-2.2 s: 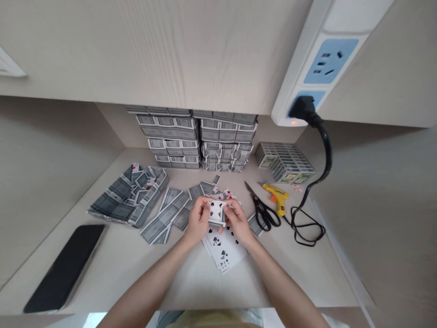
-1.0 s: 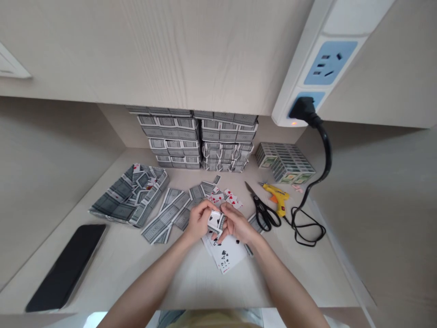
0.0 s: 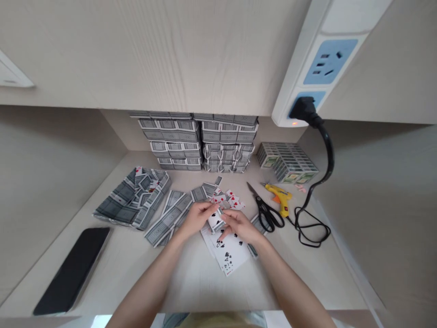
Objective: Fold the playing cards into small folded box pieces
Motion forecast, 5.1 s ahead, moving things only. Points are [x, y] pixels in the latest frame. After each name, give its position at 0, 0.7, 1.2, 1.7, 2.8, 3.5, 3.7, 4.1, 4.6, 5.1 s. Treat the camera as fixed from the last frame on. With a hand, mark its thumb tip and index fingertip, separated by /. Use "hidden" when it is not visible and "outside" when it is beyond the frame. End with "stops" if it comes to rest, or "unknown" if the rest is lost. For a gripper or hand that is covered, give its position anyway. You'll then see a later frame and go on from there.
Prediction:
folded playing card piece: [216, 220] [216, 223] [217, 222] [223, 205] [222, 208] [225, 214] [225, 213] [231, 204] [228, 206] [225, 207]
left hand: [218, 207]/[221, 213] [223, 210]/[225, 208] [223, 208]/[225, 208] [221, 206]/[223, 205] [217, 208]/[220, 202] [220, 210]/[230, 212] [220, 211]/[229, 213] [224, 214]/[221, 213] [224, 219]/[223, 221] [223, 217]/[223, 220]
right hand: [222, 216]/[213, 218] [219, 216]/[214, 218] [218, 219]/[215, 221] [228, 206]/[227, 203] [226, 211]/[223, 204] [231, 207]/[226, 212] [233, 204]/[229, 210] [242, 199]/[244, 201] [230, 208]/[231, 199] [231, 206]/[227, 193]

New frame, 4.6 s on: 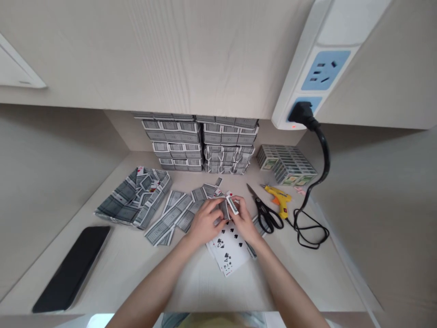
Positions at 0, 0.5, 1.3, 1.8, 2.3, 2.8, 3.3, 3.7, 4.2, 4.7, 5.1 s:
left hand: [224, 219]/[223, 222] [223, 218]/[223, 221] [220, 216]/[221, 219] [221, 217]/[221, 220] [223, 217]/[228, 214] [227, 221]/[225, 204] [229, 223]/[230, 203] [217, 211]/[220, 204] [224, 223]/[222, 213] [219, 218]/[222, 198] [214, 216]/[222, 198]
right hand: [230, 208]/[230, 200] [231, 206]/[227, 194] [227, 210]/[227, 196] [225, 212]/[225, 199] [224, 214]/[229, 200] [229, 208]/[224, 202] [224, 217]/[223, 206] [223, 220]/[229, 198] [224, 223]/[224, 204] [232, 206]/[231, 196] [227, 209]/[226, 204]

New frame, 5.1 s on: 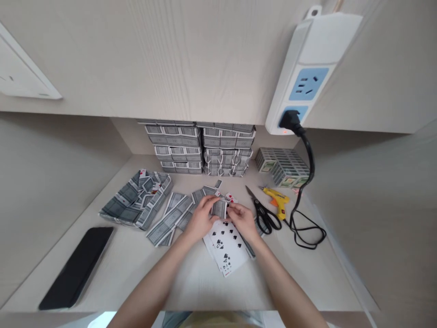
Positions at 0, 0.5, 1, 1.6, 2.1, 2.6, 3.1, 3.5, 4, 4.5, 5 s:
folded playing card piece: [220, 209] [220, 209] [221, 210] [222, 210] [221, 207] [226, 211] [223, 213] [225, 220] [193, 196] [184, 205] hidden
left hand: [214, 217]/[221, 200] [214, 216]/[221, 200] [215, 218]/[222, 201] [217, 218]/[224, 201] [217, 215]/[220, 199] [225, 222]/[229, 204] [227, 217]/[222, 206] [223, 215]/[222, 217] [186, 190]/[187, 194] [181, 194]/[184, 195] [209, 209]/[207, 212]
right hand: [226, 210]/[225, 206] [226, 211]/[226, 208] [226, 211]/[228, 212] [229, 210]/[229, 214] [223, 214]/[224, 206] [226, 211]/[228, 216] [231, 205]/[230, 214] [230, 207]/[230, 218] [229, 207]/[228, 206] [221, 247]/[219, 221] [221, 235]/[221, 214]

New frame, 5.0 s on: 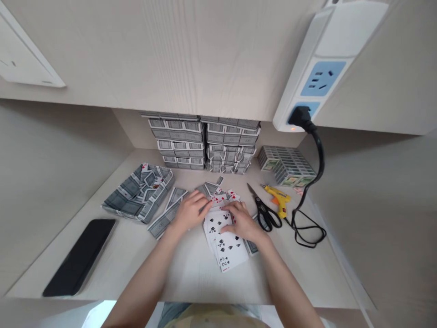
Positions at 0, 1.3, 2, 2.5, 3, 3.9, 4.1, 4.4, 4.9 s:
four of spades card: [220, 225] [250, 193] [227, 207] [224, 204] [224, 207] stops
five of spades card: [216, 221] [227, 212] [223, 203] [225, 205] [224, 205] [226, 206] stops
left hand: [211, 205]/[208, 208] [223, 221]/[220, 207] [219, 206]/[217, 197] [216, 202]/[211, 209] [217, 204]/[213, 209] [217, 206]/[219, 208] [220, 209]/[224, 206] stops
right hand: [222, 231]/[222, 211] [250, 195]/[250, 193] [226, 209]/[227, 205] [229, 205]/[229, 206] [228, 207]/[228, 207] [230, 206]/[230, 206] [229, 207]/[230, 210] stops

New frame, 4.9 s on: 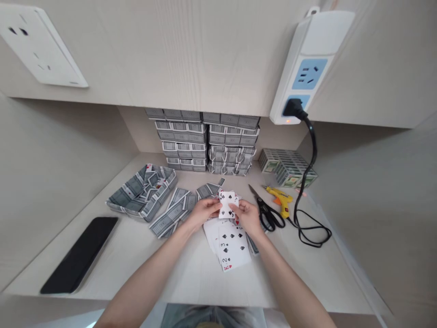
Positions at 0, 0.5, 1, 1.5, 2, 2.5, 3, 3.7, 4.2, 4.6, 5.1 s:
left hand: [224, 206]/[223, 206] [224, 207]/[221, 207] [219, 201]/[217, 211] [216, 201]/[216, 209] [219, 204]/[220, 208] [222, 207]/[223, 212] [224, 210]/[223, 217] [221, 206]/[220, 212] [225, 210]/[224, 209] [221, 208]/[219, 213] [221, 207]/[219, 213]
right hand: [230, 205]/[233, 210] [228, 207]/[232, 210] [225, 209]/[226, 210] [229, 206]/[223, 207] [228, 208]/[224, 213] [229, 206]/[228, 201] [231, 205]/[230, 209] [229, 206]/[227, 209] [230, 208]/[227, 211] [227, 209]/[225, 213] [230, 209]/[227, 210]

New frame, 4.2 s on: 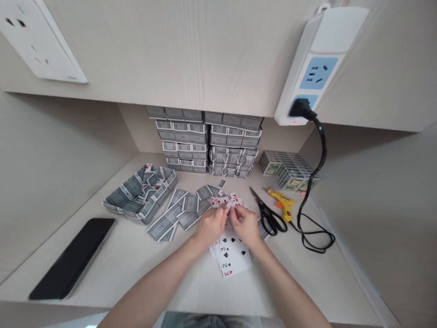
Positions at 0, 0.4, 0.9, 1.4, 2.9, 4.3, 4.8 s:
four of spades card: [227, 210] [226, 210] [225, 207] [220, 204] [227, 214] [227, 220] [226, 219]
left hand: [226, 212]/[225, 211] [222, 210]/[219, 215] [222, 209]/[220, 215] [218, 203]/[218, 213] [223, 208]/[225, 205] [219, 211]/[224, 215] [219, 210]/[224, 206]
right hand: [231, 210]/[228, 214] [228, 211]/[225, 216] [231, 212]/[228, 212] [230, 210]/[227, 206] [235, 208]/[229, 202] [236, 208]/[232, 209] [231, 206]/[231, 212]

